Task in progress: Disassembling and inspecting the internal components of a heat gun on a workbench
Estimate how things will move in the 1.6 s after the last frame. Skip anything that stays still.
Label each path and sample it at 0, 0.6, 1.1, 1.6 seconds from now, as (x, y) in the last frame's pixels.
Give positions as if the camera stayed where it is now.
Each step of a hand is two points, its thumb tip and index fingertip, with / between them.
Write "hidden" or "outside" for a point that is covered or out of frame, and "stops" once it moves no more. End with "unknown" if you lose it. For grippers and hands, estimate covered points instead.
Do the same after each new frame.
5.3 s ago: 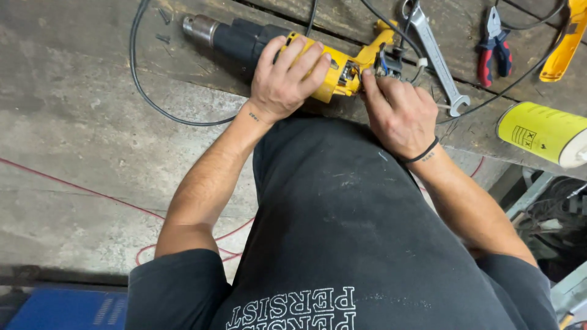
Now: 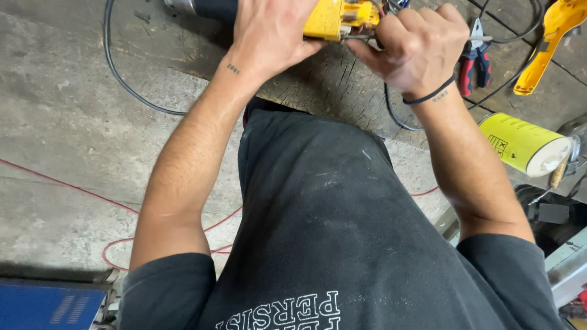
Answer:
thin metal rod: (417, 38) (387, 100) hidden hidden
right hand: (343, 35)/(395, 45) (337, 95)/(361, 106) (334, 86)/(366, 93) (332, 76)/(369, 80)

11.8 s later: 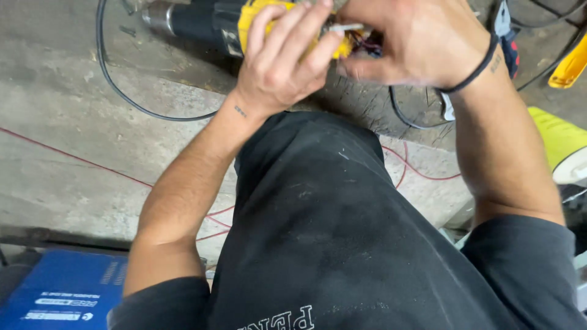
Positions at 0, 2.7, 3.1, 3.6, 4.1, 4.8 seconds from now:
yellow and black corded power tool: (261, 29) hidden hidden hidden hidden (250, 26)
thin metal rod: hidden hidden hidden hidden (371, 66) (456, 86)
right hand: (350, 64)/(345, 25) (345, 29)/(355, 54) (348, 27)/(369, 59) (346, 26)/(372, 53) (344, 61)/(334, 34) (414, 104)/(436, 50)

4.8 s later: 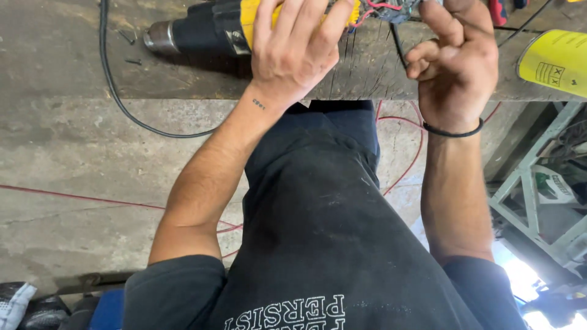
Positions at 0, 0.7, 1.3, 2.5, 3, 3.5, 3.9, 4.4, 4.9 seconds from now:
yellow and black corded power tool: (261, 23) outside outside outside outside outside outside outside outside
thin metal rod: (477, 26) outside (430, 79) (423, 65) (427, 68) (442, 69) (381, 48) (371, 36) (370, 43)
left hand: (324, 13)/(348, 4) (347, 17)/outside outside outside outside outside outside outside outside
right hand: (437, 56)/outside outside (424, 66)/(421, 55) (423, 47)/(416, 38) (425, 48)/(419, 39) (434, 53)/(434, 40) (361, 28)/(365, 25) (364, 23)/(357, 10) (360, 21)/(355, 7)

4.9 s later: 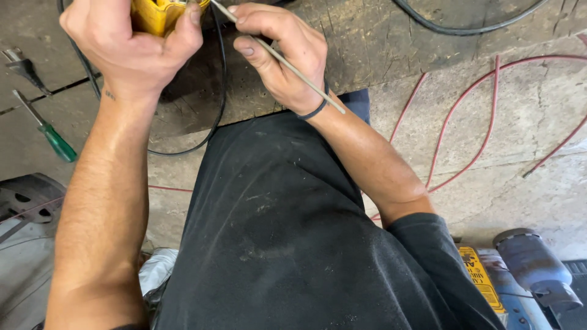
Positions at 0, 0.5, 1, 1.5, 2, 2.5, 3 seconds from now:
yellow and black corded power tool: (158, 16) (157, 20) (159, 19) (169, 29) (172, 33) (181, 33) (183, 38)
thin metal rod: (278, 57) (274, 59) (283, 51) (312, 29) (266, 86) (264, 83) (322, 47)
left hand: (193, 2)/(139, 10) (194, 2)/(139, 14) (195, 9)/(139, 14) (205, 16)/(149, 28) (212, 18)/(158, 26) (215, 21)/(163, 31) (217, 34)/(171, 29)
right hand: (240, 44)/(240, 26) (233, 43)/(234, 27) (234, 31)/(234, 16) (246, 19)/(236, 23) (228, 77)/(234, 54) (232, 79)/(237, 55) (285, 35)/(283, 26)

